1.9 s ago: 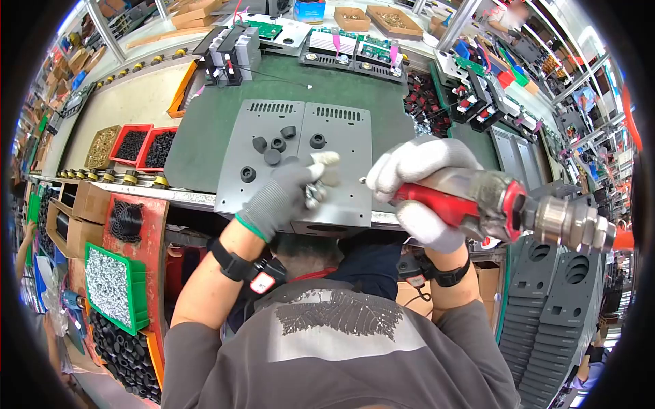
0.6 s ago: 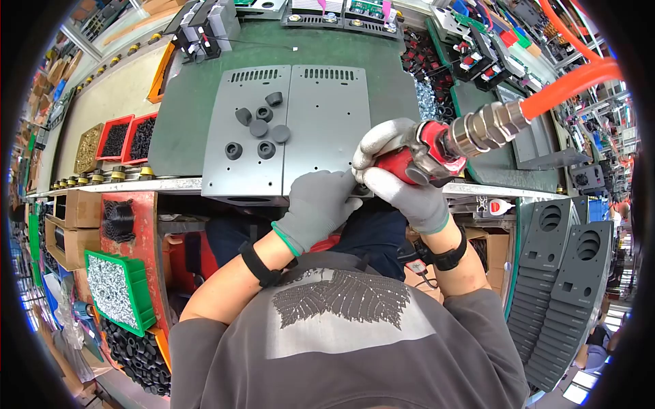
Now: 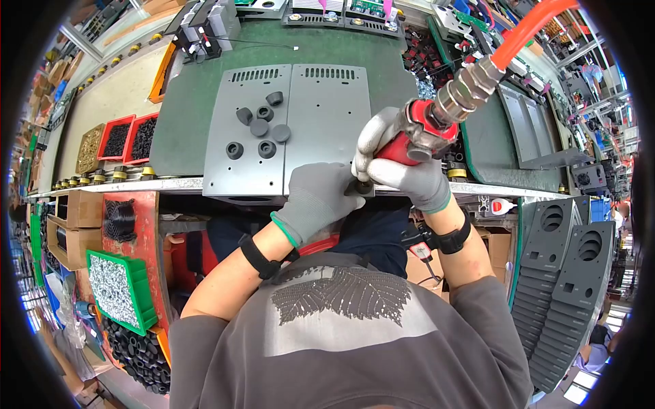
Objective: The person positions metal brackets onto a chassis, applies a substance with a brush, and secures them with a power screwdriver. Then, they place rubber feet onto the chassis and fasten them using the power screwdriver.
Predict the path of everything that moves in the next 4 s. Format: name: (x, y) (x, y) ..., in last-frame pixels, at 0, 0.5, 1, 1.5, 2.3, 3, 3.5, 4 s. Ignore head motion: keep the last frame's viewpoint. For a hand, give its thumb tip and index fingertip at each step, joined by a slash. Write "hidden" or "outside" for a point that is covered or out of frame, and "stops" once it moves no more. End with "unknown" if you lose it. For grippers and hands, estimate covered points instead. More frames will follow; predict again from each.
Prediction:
red pneumatic screwdriver: (418, 135) (497, 173) (486, 181) (484, 182) (377, 177) (302, 140) (288, 131) (448, 159)
handful of silver screws: hidden (335, 190) (329, 195) (329, 197) (268, 188) hidden hidden (292, 199)
black rubber foot: (267, 149) (267, 149) (267, 149) (267, 149) (280, 183) (282, 191) (282, 191) hidden
left hand: (361, 199)/(349, 184) (343, 149)/(361, 169) (333, 156)/(361, 172) (334, 165)/(354, 181) (288, 190)/(273, 171) (295, 200)/(282, 185) (294, 199)/(284, 185) (294, 161)/(316, 174)
right hand: (372, 169)/(369, 146) (405, 182)/(412, 132) (394, 192)/(400, 146) (391, 196)/(396, 142) (303, 204)/(289, 172) (261, 175)/(254, 154) (258, 176)/(248, 151) (329, 190)/(320, 147)

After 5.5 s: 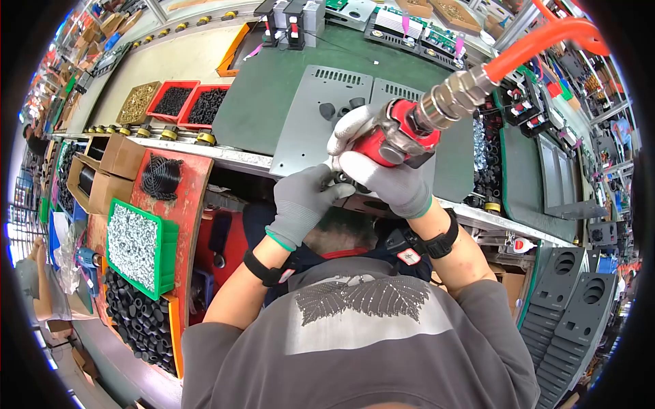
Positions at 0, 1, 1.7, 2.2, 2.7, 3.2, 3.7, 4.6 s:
red pneumatic screwdriver: (397, 138) (488, 121) (529, 186) (522, 200) (524, 206) (514, 205) (522, 207) (529, 196)
left hand: (350, 190)/(332, 179) (342, 160)/(345, 160) (373, 161)/(381, 176) (379, 150)/(387, 176) (385, 151)/(395, 175) (386, 149)/(394, 173) (386, 146)/(397, 172) (363, 145)/(357, 130)
right hand: (345, 159)/(342, 138) (398, 149)/(403, 106) (476, 196)/(478, 142) (458, 209)/(466, 151) (470, 214)/(473, 154) (458, 214)/(465, 155) (463, 221)/(470, 159) (484, 203)/(485, 150)

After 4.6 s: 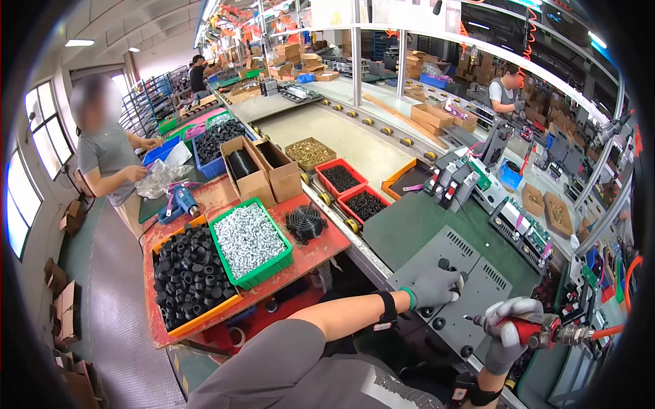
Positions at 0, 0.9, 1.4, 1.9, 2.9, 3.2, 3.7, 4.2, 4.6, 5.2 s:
red pneumatic screwdriver: (530, 331) (507, 318) (506, 316) (506, 317) (506, 321) (508, 321) (507, 321) (506, 320) stops
left hand: (454, 296)/(455, 284) (422, 292)/(422, 278) stops
right hand: (507, 326)/(518, 307) (487, 314)/(497, 293) (486, 313)/(495, 291) (485, 312)/(496, 293) (487, 317)/(496, 294) (488, 318)/(497, 294) (486, 318)/(496, 295) (486, 315)/(495, 294) stops

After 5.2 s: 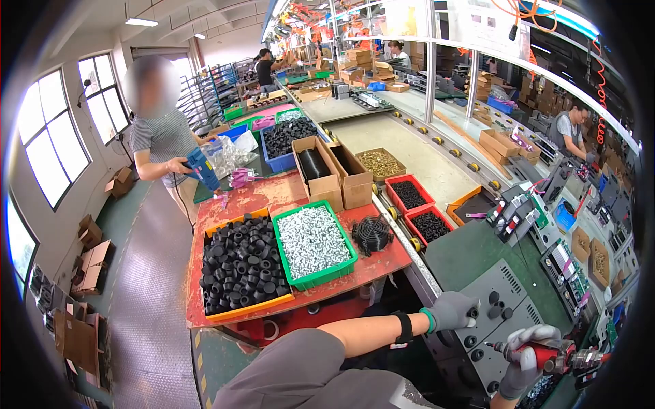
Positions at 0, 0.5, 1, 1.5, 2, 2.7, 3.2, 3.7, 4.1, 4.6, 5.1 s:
red pneumatic screwdriver: (543, 356) (544, 355) (544, 357) (543, 357) (539, 346) hidden hidden hidden (557, 374) (541, 351) (524, 333)
black rubber foot: (473, 312) (473, 313) (473, 313) (474, 313) hidden hidden hidden hidden (474, 313) (471, 313) (440, 294)
left hand: (471, 323)/(473, 307) (471, 323)/(473, 307) (472, 323)/(474, 307) (473, 323)/(474, 307) (461, 312)/(462, 299) unknown
right hand: (529, 351)/(540, 330) (529, 350)/(539, 331) (528, 350)/(538, 331) (528, 350)/(539, 331) (516, 341)/(527, 329) unknown

